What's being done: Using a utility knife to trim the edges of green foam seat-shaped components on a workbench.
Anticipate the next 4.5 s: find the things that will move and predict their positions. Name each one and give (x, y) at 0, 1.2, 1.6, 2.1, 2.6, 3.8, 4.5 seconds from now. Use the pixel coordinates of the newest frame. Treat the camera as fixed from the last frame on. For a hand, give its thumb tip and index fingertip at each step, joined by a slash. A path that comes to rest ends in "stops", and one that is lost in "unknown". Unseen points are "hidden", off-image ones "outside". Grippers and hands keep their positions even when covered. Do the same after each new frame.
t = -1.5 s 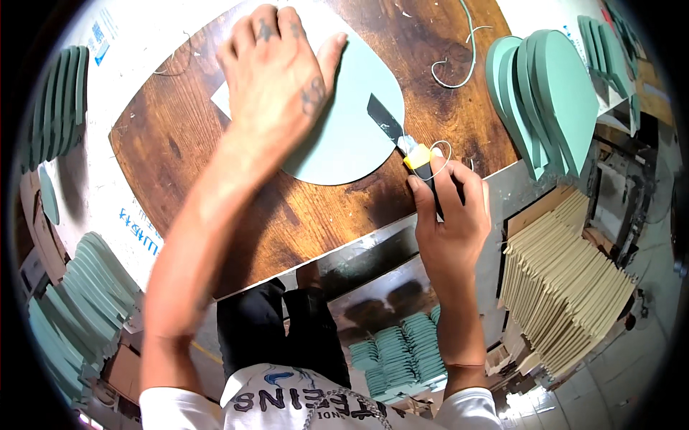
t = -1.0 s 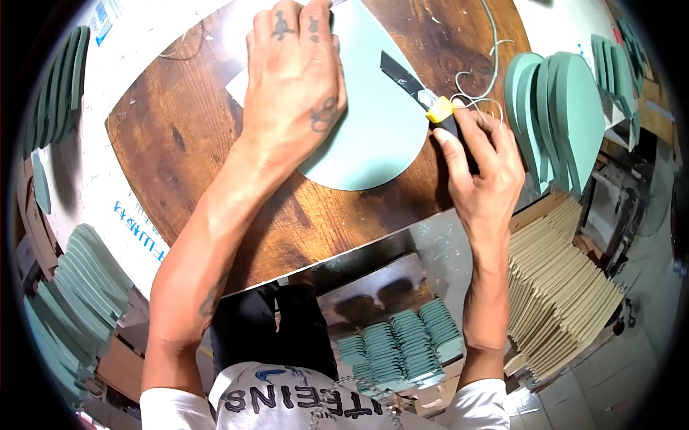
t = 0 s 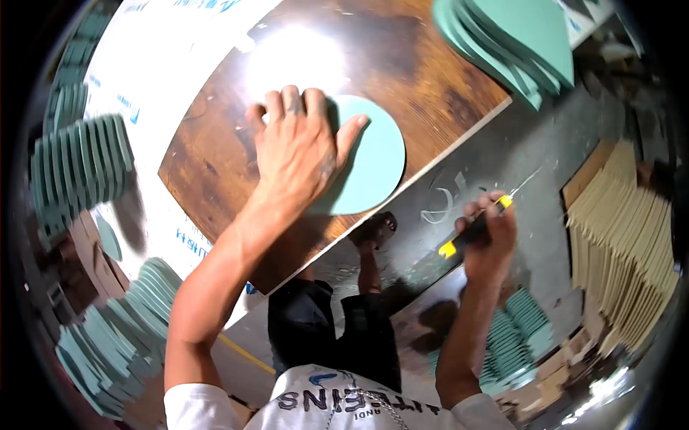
green foam seat-shaped piece: (344, 156) (386, 182) (390, 182) (393, 186) (390, 186) (364, 175) (374, 187)
black and yellow utility knife: (490, 213) (473, 190) (447, 156) (447, 164) (411, 251) (380, 263) (422, 245)
left hand: (361, 123)/(311, 100) (394, 151)/(397, 108) (396, 148)/(401, 108) (397, 155)/(398, 106) (394, 155)/(389, 104) (335, 168)/(296, 129) (373, 162)/(385, 127)
right hand: (491, 198)/(485, 187) (490, 176)/(467, 150) (449, 162)/(445, 136) (453, 186)/(448, 162) (389, 248)/(386, 229) (385, 254)/(384, 228) (420, 238)/(401, 227)

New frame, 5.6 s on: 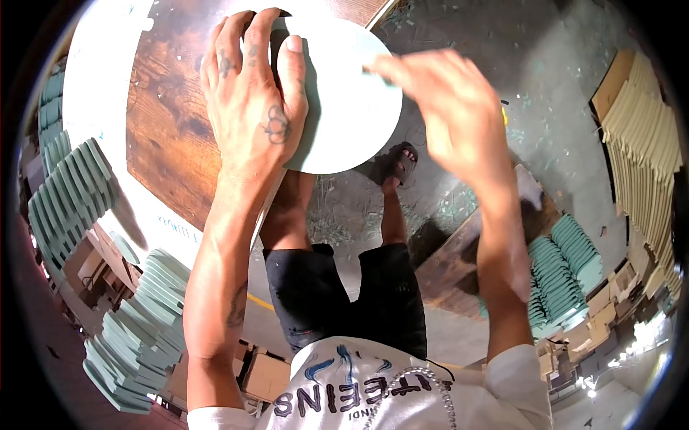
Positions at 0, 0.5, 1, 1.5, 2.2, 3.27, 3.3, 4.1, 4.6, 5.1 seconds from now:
green foam seat-shaped piece: (325, 92) (321, 93) (326, 89) (323, 87) (298, 95) (307, 113) (307, 114) (306, 116) stops
black and yellow utility knife: (436, 91) (404, 92) (383, 146) (365, 192) (358, 184) (381, 45) (381, 45) (403, 128) (397, 156) (372, 136)
left hand: (300, 50)/(283, 13) (294, 48)/(279, 17) (289, 46)/(265, 16) (283, 47)/(266, 21) (291, 38)/(226, 26) (335, 76)/(314, 32) (336, 76)/(314, 32) (306, 51)/(314, 31) (296, 52)/(310, 30) (294, 44)/(303, 30)
right hand: (423, 77)/(368, 62) (410, 106)/(372, 75) (389, 135)/(380, 99) (338, 190)/(312, 169) (352, 195)/(341, 160) (385, 60)/(364, 20) (385, 60)/(364, 20) (371, 126)/(336, 107) (375, 153)/(327, 140) (375, 133)/(332, 120)

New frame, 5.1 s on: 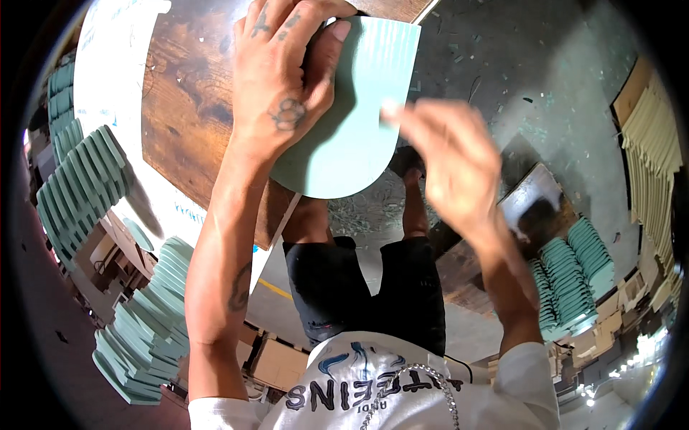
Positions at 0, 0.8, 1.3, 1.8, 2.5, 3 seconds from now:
green foam seat-shaped piece: (344, 105) (334, 96) (350, 95) (347, 97) (358, 104) outside
black and yellow utility knife: (420, 131) (415, 150) (461, 81) (459, 107) (405, 217) hidden
left hand: (338, 25)/(349, 11) (322, 24)/outside (331, 52)/(282, 11) (322, 50)/(274, 17) (321, 60)/(280, 34) outside/(461, 417)
right hand: (421, 128)/(380, 112) (414, 148)/(410, 106) (443, 74)/(394, 62) (434, 100)/(396, 73) (397, 153)/(410, 175) outside/(557, 395)

